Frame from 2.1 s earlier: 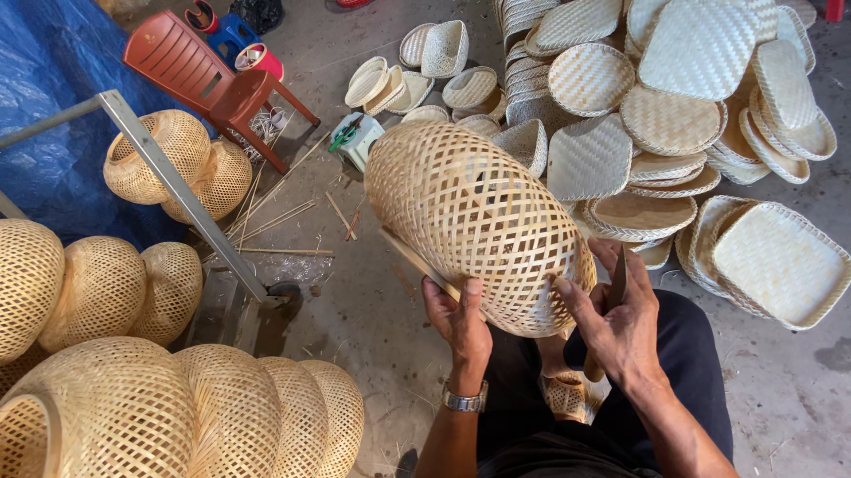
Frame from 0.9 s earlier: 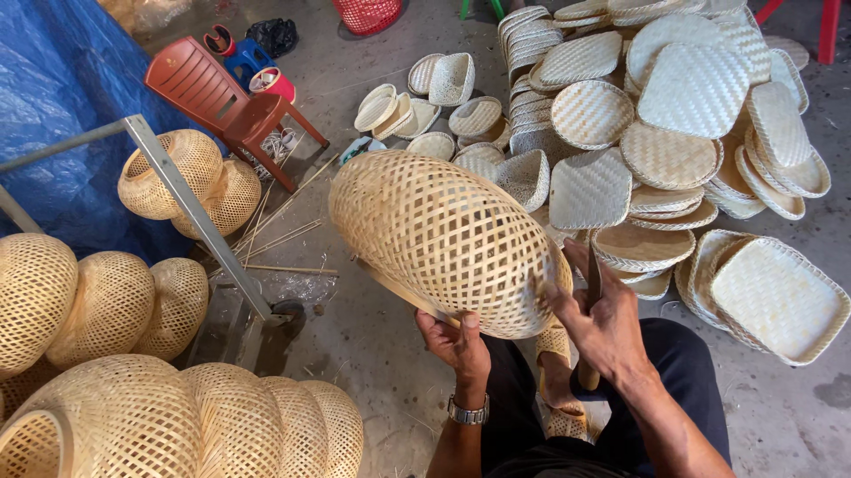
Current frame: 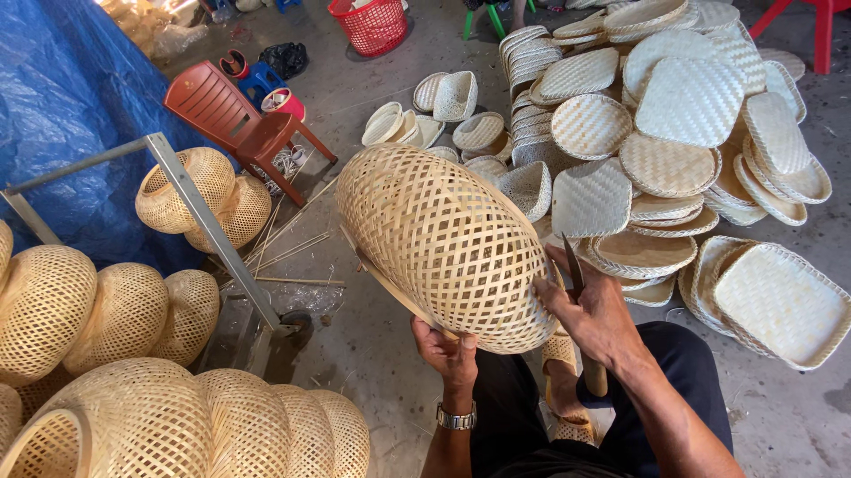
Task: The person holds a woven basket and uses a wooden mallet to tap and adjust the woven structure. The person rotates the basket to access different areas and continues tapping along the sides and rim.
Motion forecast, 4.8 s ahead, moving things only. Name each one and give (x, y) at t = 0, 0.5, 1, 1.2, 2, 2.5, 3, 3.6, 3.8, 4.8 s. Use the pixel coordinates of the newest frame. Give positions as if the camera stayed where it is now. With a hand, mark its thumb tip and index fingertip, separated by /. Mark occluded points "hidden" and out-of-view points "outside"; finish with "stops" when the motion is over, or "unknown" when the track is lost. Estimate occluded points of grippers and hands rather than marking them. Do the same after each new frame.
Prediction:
round woven bamboo basket: (445, 247) (444, 248) (486, 263) (486, 270) (498, 289) (501, 292) (502, 288) (506, 288) (504, 289) (452, 251)
knife with wooden handle: (585, 316) (587, 315) (603, 292) (591, 295) (583, 298) (581, 299) (589, 301) hidden hidden (634, 317)
left hand: (470, 334)/(427, 297) (448, 329)/(419, 292) (416, 309)/(430, 271) (409, 300)/(429, 266) (404, 297)/(440, 271) (411, 289)/(443, 267) (422, 278)/(447, 274) (433, 269)/(452, 272) (434, 270)/(451, 271) (455, 294)/(436, 265)
right hand: (540, 285)/(552, 247) (543, 284)/(537, 263) (539, 292)/(533, 264) (532, 314)/(520, 269) (536, 338)/(519, 285) (541, 338)/(526, 288) (548, 338)/(532, 289) (537, 354)/(524, 303) (539, 346)/(526, 293) (540, 313)/(517, 265)

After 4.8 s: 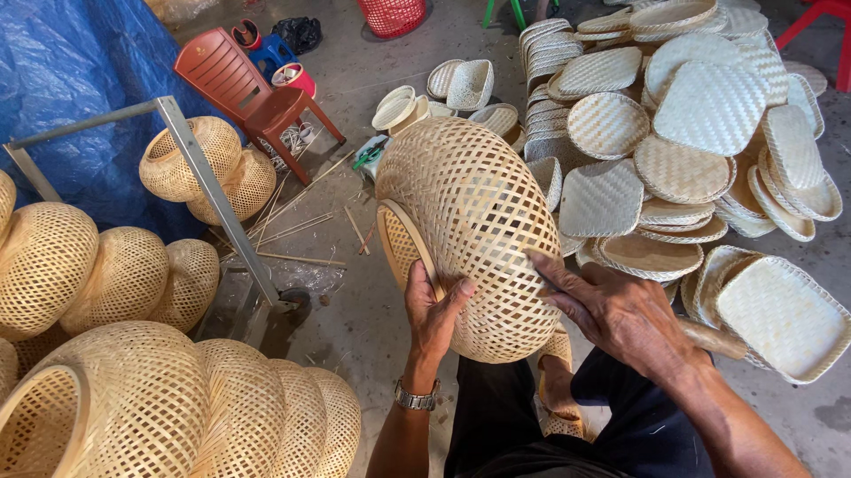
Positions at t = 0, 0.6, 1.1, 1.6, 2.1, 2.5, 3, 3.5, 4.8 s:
round woven bamboo basket: (468, 239) (505, 273) (507, 259) (487, 238) (474, 231) (478, 243) (502, 247) (496, 243) (487, 229)
knife with wooden handle: (649, 316) (670, 312) (676, 357) (654, 342) (657, 338) (593, 365) (642, 354) (612, 321) (604, 310)
left hand: (467, 282)/(449, 253) (495, 266)/(487, 242) (484, 260)/(477, 236) (491, 271)/(470, 242) (494, 273)/(470, 252) (488, 271)/(464, 250) (461, 265)/(456, 246) (469, 282)/(457, 255) (494, 295)/(470, 265)
right hand: (553, 306)/(534, 256) (595, 304)/(567, 268) (651, 290)/(642, 273) (584, 307)/(594, 253) (569, 304)/(561, 255) (535, 350)/(514, 315) (594, 318)/(601, 295) (555, 310)/(565, 275) (545, 309)/(555, 279)

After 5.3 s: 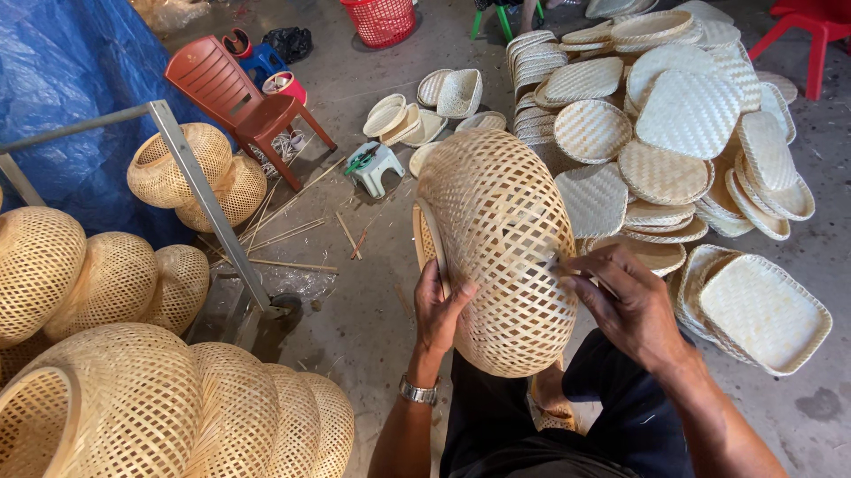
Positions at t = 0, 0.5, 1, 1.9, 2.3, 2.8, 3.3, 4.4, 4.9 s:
round woven bamboo basket: (496, 252) (500, 260) (494, 280) (485, 258) (489, 255) (529, 277) (551, 296) (551, 251) (546, 258)
knife with wooden handle: (617, 296) (627, 306) (605, 363) (654, 331) (658, 327) (686, 326) (705, 367) (669, 310) (658, 314)
left hand: (470, 284)/(460, 258) (480, 299)/(470, 269) (440, 292)/(452, 306) (473, 265)/(466, 247) (480, 264)/(471, 242) (514, 251)/(515, 244) (547, 256)/(549, 254) (563, 271)/(544, 241) (549, 268)/(543, 247)
right hand: (571, 287)/(568, 264) (564, 294)/(587, 244) (534, 345)/(575, 266) (584, 298)/(586, 249) (570, 311)/(566, 258) (609, 321)/(575, 285) (629, 351)/(614, 311) (608, 332)/(606, 284) (596, 334)/(599, 289)

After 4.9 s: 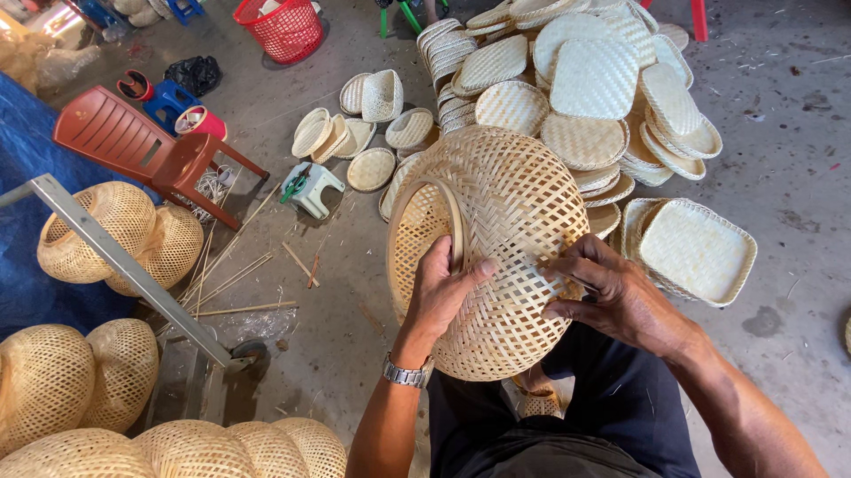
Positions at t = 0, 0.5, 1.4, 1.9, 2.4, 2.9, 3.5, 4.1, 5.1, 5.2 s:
round woven bamboo basket: (487, 252) (481, 238) (472, 229) (472, 230) (468, 235) (456, 233) (460, 238) (462, 248) stops
knife with wooden handle: (601, 285) (599, 292) (578, 306) (571, 295) (571, 306) (599, 311) (586, 306) (591, 248) (598, 260) (602, 259)
left hand: (490, 263)/(483, 241) (500, 272)/(472, 242) (480, 276)/(452, 246) (474, 284)/(446, 253) (472, 291)/(445, 258) (445, 293)/(430, 265) (408, 237)/(419, 236) (421, 235)/(426, 234) (433, 240)/(433, 230) (434, 241)/(434, 229)
right hand: (550, 317)/(543, 272) (549, 306)/(560, 269) (539, 294)/(546, 261) (524, 299)/(538, 262) (521, 305)/(528, 277) (538, 305)/(560, 230) (527, 306)/(541, 254) (531, 273)/(507, 245) (541, 286)/(515, 256) (551, 286)/(514, 253)

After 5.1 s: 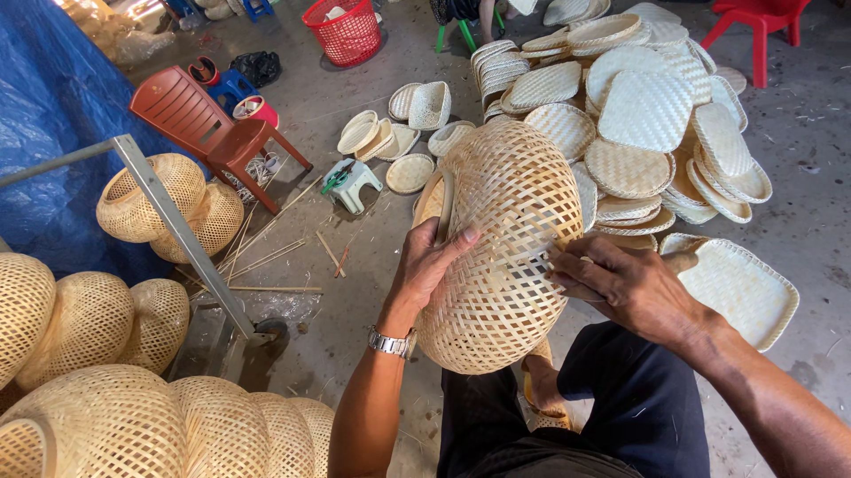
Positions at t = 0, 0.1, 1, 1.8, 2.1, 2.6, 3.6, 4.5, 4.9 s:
round woven bamboo basket: (496, 246) (497, 247) (499, 235) (488, 256) (478, 266) (477, 280) (475, 250) stops
knife with wooden handle: (632, 272) (635, 274) (628, 310) (593, 295) (576, 316) (580, 337) (557, 382) (590, 320) (575, 326)
left hand: (472, 235)/(470, 228) (472, 235)/(472, 228) (461, 248)/(458, 243) (455, 268)/(452, 264) (443, 280)/(444, 266) (421, 276)/(436, 267) (449, 290)/(434, 266) (411, 268)/(419, 247) (421, 262)/(428, 250)
right hand: (571, 292)/(549, 258) (580, 295)/(548, 257) (573, 288)/(575, 259) (537, 306)/(533, 261) (521, 328)/(548, 250) (520, 340)/(548, 265) (523, 366)/(519, 289) (540, 300)/(545, 264) (523, 289)/(540, 244)

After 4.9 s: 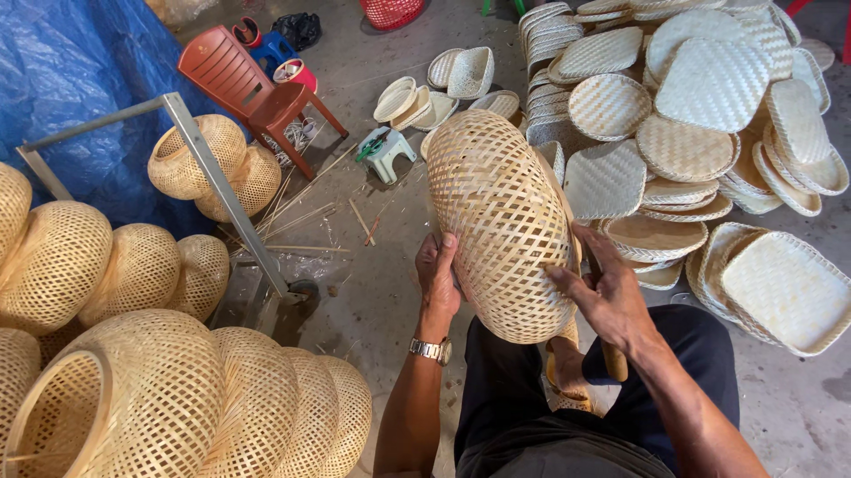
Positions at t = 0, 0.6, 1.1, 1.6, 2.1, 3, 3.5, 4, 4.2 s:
round woven bamboo basket: (503, 226) (496, 228) (495, 244) (514, 264) (553, 246) (549, 220) (549, 219) (537, 221) (538, 225)
knife with wooden handle: (604, 312) (598, 319) (595, 301) (618, 355) (629, 350) (613, 362) (609, 359) (641, 356) (660, 352)
left hand: (447, 239)/(455, 228) (456, 251)/(455, 234) (473, 288)/(469, 270) (417, 235)/(456, 237) (515, 205)/(514, 207) (528, 206)/(508, 188) (520, 214)/(500, 194) (479, 213)/(483, 205) (474, 210)/(480, 206)
right hand: (552, 271)/(573, 226) (551, 279)/(573, 235) (543, 316)/(568, 236) (561, 347)/(588, 275) (579, 329)/(622, 273) (586, 331)/(599, 264) (583, 329)/(601, 263) (622, 320)/(613, 283) (624, 316)/(628, 287)

